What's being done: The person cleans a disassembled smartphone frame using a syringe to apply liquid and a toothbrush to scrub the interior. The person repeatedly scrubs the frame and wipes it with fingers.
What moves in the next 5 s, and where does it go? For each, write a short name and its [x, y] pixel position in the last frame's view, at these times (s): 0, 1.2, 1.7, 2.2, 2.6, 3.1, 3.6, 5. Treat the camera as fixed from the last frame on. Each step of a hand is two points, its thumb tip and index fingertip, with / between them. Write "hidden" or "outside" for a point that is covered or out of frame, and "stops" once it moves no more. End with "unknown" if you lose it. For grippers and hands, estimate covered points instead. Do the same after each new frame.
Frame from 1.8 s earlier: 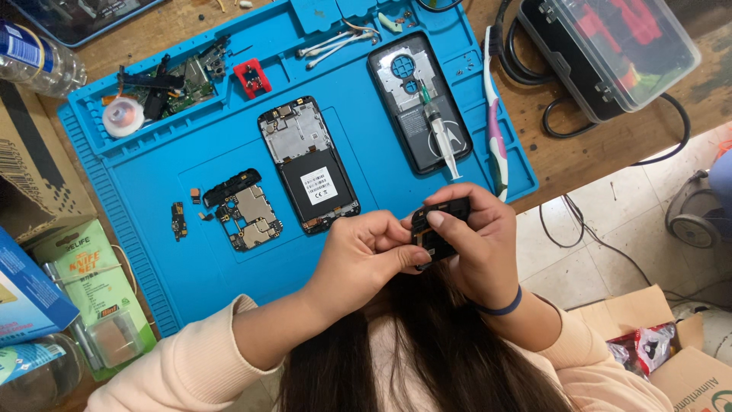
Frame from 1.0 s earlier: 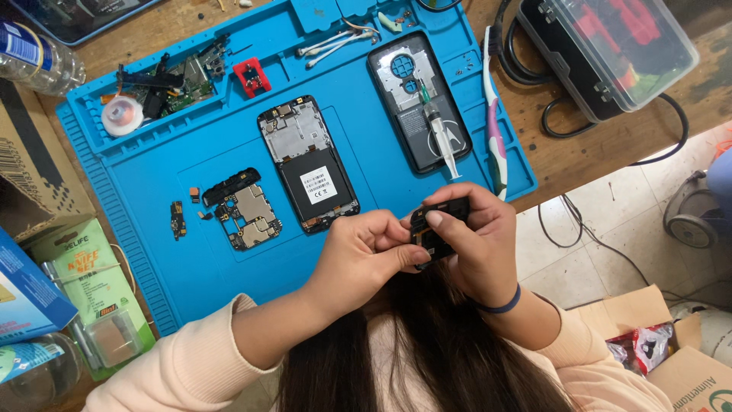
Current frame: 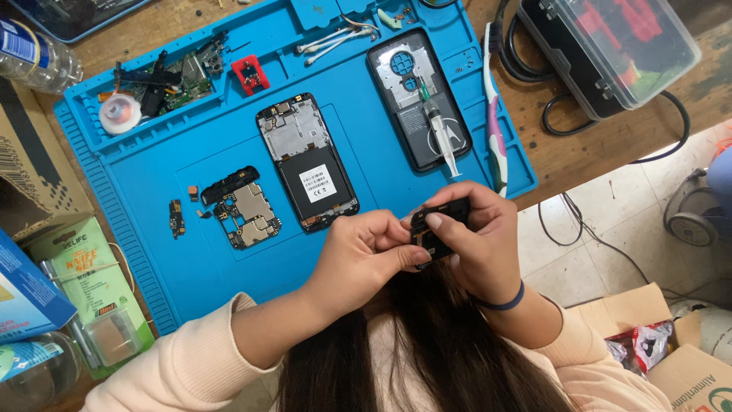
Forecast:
black plastic phone frame with orange flex cable: [440, 231] [439, 231] [437, 235] [418, 242] [414, 238] [414, 235] [398, 223] [400, 231]
pink, white and green toothbrush: [493, 111] [493, 111] [493, 111] [493, 111] [493, 111] [493, 111] [493, 111] [555, 193]
left hand: [425, 251]/[414, 243] [425, 251]/[415, 244] [411, 235]/[409, 231] [405, 221]/[418, 217] [406, 219]/[419, 203] [407, 217]/[421, 201] [430, 232]/[434, 198] [421, 245]/[434, 223]
right hand: [423, 217]/[426, 201] [423, 215]/[425, 203] [478, 201]/[460, 192] [493, 190]/[485, 189] [479, 201]/[488, 206] [492, 201]/[506, 191] [431, 227]/[427, 233] [630, 150]/[609, 141]

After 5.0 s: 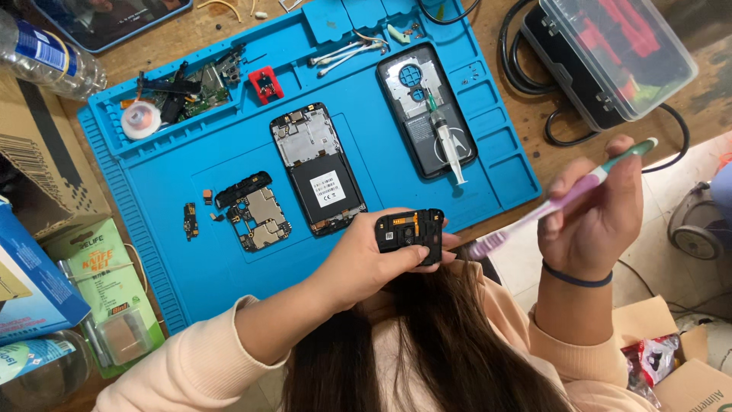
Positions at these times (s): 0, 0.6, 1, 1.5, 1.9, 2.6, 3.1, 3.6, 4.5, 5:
black plastic phone frame with orange flex cable: [409, 236] [403, 234] [407, 236] [408, 238] [411, 243] [414, 243] [411, 242] [403, 224] stops
pink, white and green toothbrush: [560, 201] [544, 200] [531, 191] [526, 194] [517, 199] [532, 191] [537, 193] [618, 173] [507, 119] [507, 119]
left hand: [430, 249]/[442, 229] [423, 247]/[440, 219] [427, 247]/[441, 226] [433, 251]/[441, 226] [435, 259]/[449, 223] [439, 258]/[450, 228] [436, 259]/[446, 227] [425, 240]/[432, 200] [416, 231]/[420, 192] [422, 238]/[422, 194]
right hand: [632, 162]/[612, 152] [577, 186]/[598, 174] [559, 177]/[580, 166] [558, 183]/[571, 161] [549, 187]/[561, 164] [561, 177]/[573, 156] [561, 184]/[576, 160] [644, 184]/[684, 191] [447, 200]/[449, 148] [459, 189]/[454, 155]

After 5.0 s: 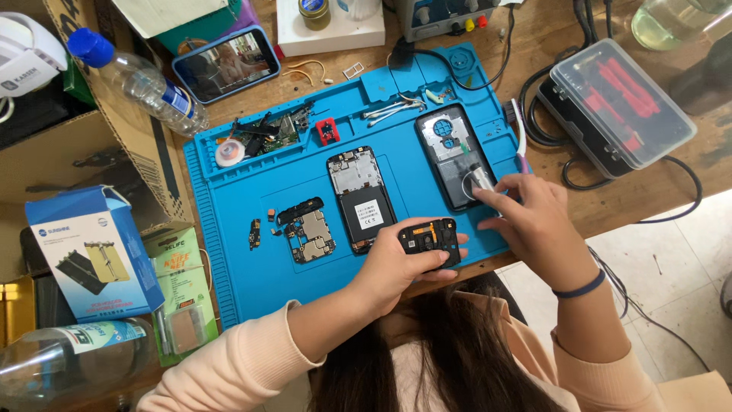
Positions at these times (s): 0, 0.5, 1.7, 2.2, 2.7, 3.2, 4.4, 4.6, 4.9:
pink, white and green toothbrush: [523, 160] [523, 160] [523, 160] [527, 161] [554, 170] [577, 220] [551, 215] [538, 220] [536, 216]
clear syringe with green needle hub: [480, 181] [508, 277] [474, 176] stops
left hand: [449, 258]/[450, 222] [445, 249]/[447, 225] [447, 253]/[449, 234] [449, 257]/[453, 231] [447, 255]/[451, 234] [449, 257]/[455, 238] [449, 257]/[451, 242] [450, 259]/[450, 249] [452, 261]/[451, 253]
right hand: [483, 222]/[478, 192] [545, 336]/[525, 298] [480, 217]/[483, 182] [517, 190]/[535, 178] [568, 200]/[591, 192] [653, 198]/[626, 196] [580, 206]/[597, 200] [566, 210]/[577, 198] [562, 205]/[577, 194]

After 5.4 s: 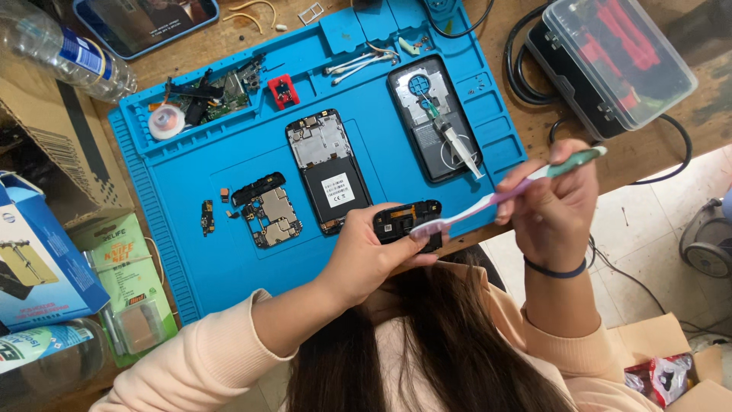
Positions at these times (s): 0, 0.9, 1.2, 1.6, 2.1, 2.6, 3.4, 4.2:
black plastic phone frame with orange flex cable: [408, 228] [416, 238] [408, 249] [409, 218] [413, 224] [413, 226] stops
pink, white and green toothbrush: [510, 192] [553, 164] [590, 183] [559, 187] [532, 178] [559, 185] [479, 180] [472, 184]
left hand: [430, 238]/[434, 222] [436, 251]/[447, 231] [429, 263]/[437, 240] [424, 223]/[430, 208] [433, 232]/[438, 216] [432, 233]/[436, 215] [426, 243]/[429, 227] [425, 243]/[428, 226]
right hand: [538, 183]/[552, 164] [576, 155]/[600, 142] [639, 173]/[649, 161] [602, 163]/[614, 118] [587, 159]/[592, 146] [618, 174]/[627, 163] [453, 232]/[432, 225] [451, 230]/[430, 222]

